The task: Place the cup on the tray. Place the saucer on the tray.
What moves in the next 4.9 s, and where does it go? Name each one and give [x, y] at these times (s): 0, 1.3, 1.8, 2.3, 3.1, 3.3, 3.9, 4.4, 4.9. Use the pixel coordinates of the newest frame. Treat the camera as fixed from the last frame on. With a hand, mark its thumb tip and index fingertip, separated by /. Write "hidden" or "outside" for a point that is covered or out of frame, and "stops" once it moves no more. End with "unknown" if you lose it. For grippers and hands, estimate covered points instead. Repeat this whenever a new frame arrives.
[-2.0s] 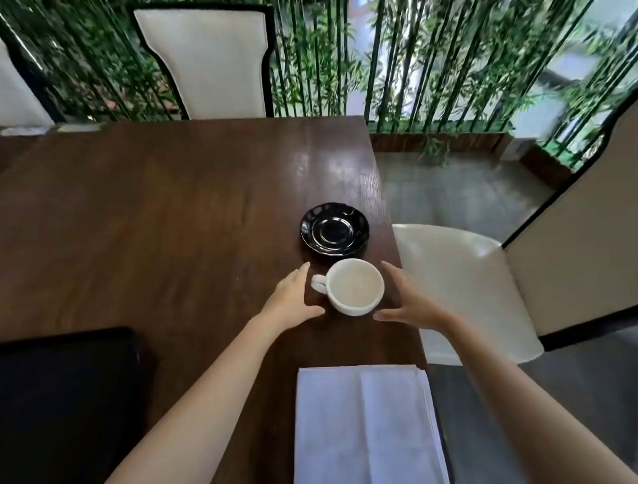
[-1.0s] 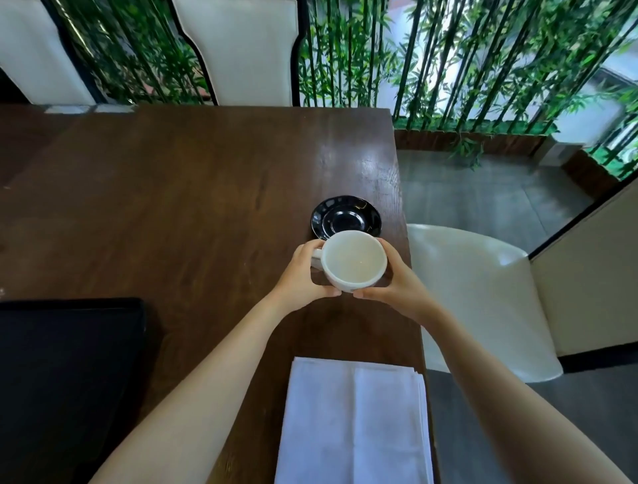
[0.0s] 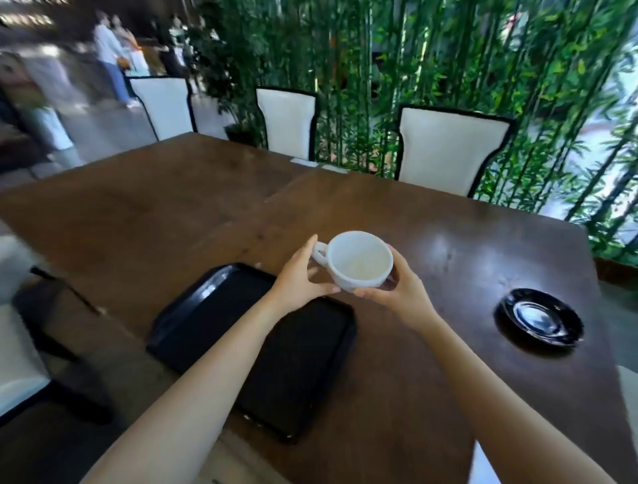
white cup: [359, 260] [266, 290] stops
left hand: [338, 288]/[315, 237] [247, 306]/[241, 279] [246, 304]/[237, 278] [235, 314]/[235, 298] [333, 323]/[325, 324] [399, 331]/[392, 330] [514, 324]/[500, 322] [510, 308]/[499, 298] [516, 300]/[507, 298]
right hand: [355, 293]/[373, 244] [254, 309]/[277, 276] [257, 311]/[281, 280] [267, 318]/[293, 288] [384, 355]/[398, 323] [450, 371]/[458, 341] [594, 366]/[592, 349] [567, 343]/[577, 331] [563, 325]/[579, 317]

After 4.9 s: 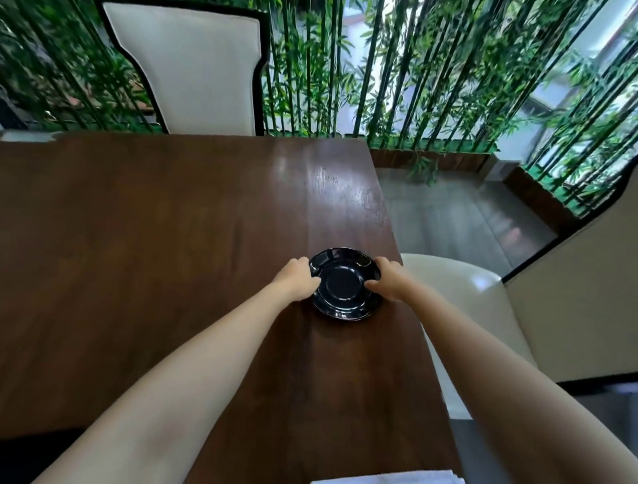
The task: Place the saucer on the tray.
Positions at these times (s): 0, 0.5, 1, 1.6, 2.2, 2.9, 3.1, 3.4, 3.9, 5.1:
black saucer: [343, 283] [344, 284] [350, 286] [354, 286] [170, 414] hidden hidden hidden outside outside
left hand: [316, 278]/[308, 273] [312, 279]/[317, 270] [312, 286]/[329, 268] [300, 298]/[321, 272] outside/[69, 405] unknown
right hand: [365, 282]/[377, 262] [377, 284]/[370, 260] [390, 288]/[373, 263] [414, 283]/[383, 245] [273, 388]/[215, 332] outside unknown

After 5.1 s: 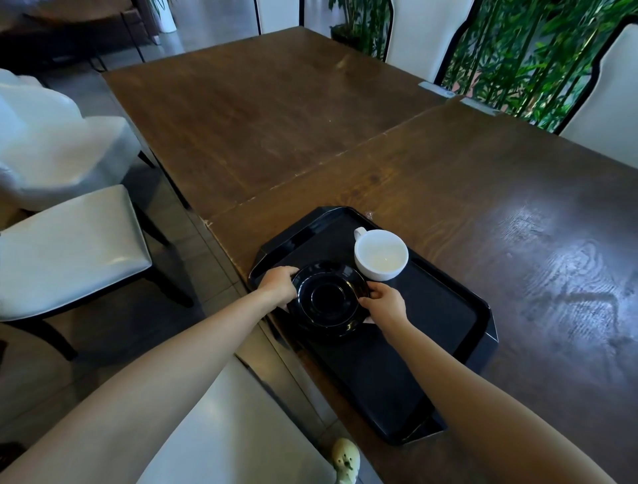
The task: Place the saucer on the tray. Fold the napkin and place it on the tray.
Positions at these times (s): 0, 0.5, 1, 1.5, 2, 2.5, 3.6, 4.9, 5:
left hand: [290, 294]/[297, 267] [290, 289]/[297, 272] [302, 289]/[306, 286] [401, 370]/[400, 337] outside/[598, 475] outside outside outside outside
right hand: [363, 303]/[361, 285] [364, 305]/[367, 285] [377, 321]/[379, 299] [459, 424]/[456, 378] outside outside outside outside outside

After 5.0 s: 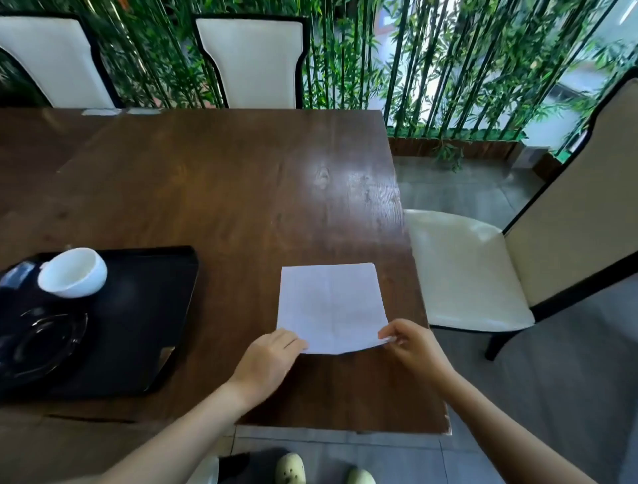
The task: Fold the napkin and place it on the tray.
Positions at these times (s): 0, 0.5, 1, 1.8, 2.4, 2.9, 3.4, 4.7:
left hand: [298, 358]/[302, 354] [294, 371]/[298, 367] [292, 349]/[295, 340] [290, 272]/[292, 271] [288, 280]/[286, 269] [322, 290]/[315, 269] [320, 290]/[313, 268] [313, 295]/[306, 270]
right hand: [388, 342]/[382, 340] [381, 355]/[383, 346] [386, 340]/[384, 339] [372, 274]/[374, 279] [375, 279]/[377, 268] [367, 272]/[365, 263] [372, 272]/[369, 275] [348, 297]/[357, 276]

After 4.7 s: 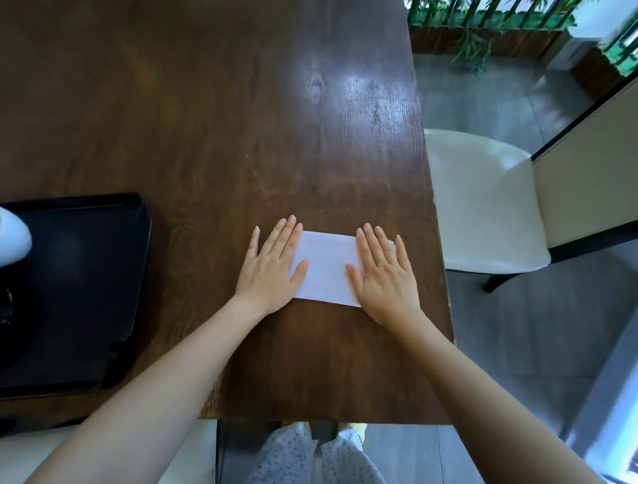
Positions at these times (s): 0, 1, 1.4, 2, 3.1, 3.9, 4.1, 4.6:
white cloth napkin: [328, 267] [326, 333] [322, 345] [336, 305] [321, 319] [307, 295] stops
left hand: [304, 258]/[295, 223] [357, 419]/[335, 363] [343, 402]/[342, 377] [311, 246]/[309, 247] [327, 366]/[326, 343] [273, 279]/[270, 275] [275, 281]/[273, 280] [277, 280]/[276, 280]
right hand: [349, 262]/[361, 231] [374, 415]/[367, 355] [376, 388]/[369, 375] [368, 227]/[365, 247] [365, 348]/[354, 345] [318, 258]/[321, 257] [321, 256]/[325, 248] [314, 259]/[308, 235]

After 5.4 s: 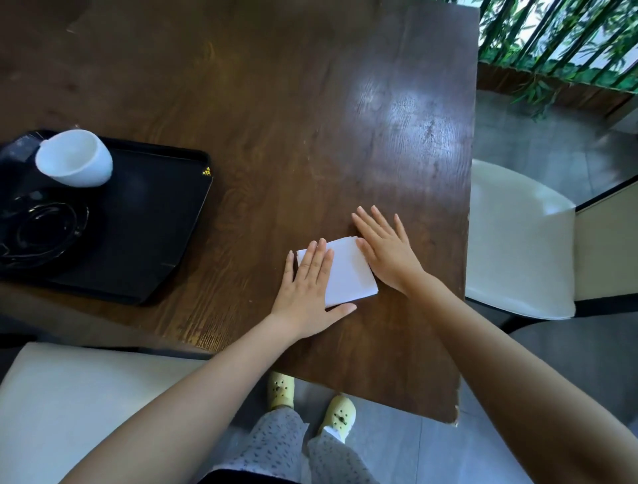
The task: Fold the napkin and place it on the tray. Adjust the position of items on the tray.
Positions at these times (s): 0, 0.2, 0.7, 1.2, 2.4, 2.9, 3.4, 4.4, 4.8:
white cloth napkin: [340, 271] [339, 272] [338, 266] [335, 258] [111, 230] [131, 217] [142, 218] stops
left hand: [352, 301]/[328, 246] [353, 302]/[328, 245] [317, 264]/[319, 257] [322, 253]/[309, 236] [64, 214]/[79, 220] [99, 235]/[107, 225] [120, 240]/[121, 225] [31, 179]/[1, 152] [65, 184]/[46, 158]
right hand: [358, 238]/[354, 213] [360, 301]/[347, 263] [367, 241]/[358, 241] [365, 218]/[354, 223] [120, 181]/[123, 202] [124, 176]/[139, 184] [140, 183]/[152, 185] [92, 173]/[108, 140] [86, 176]/[97, 143]

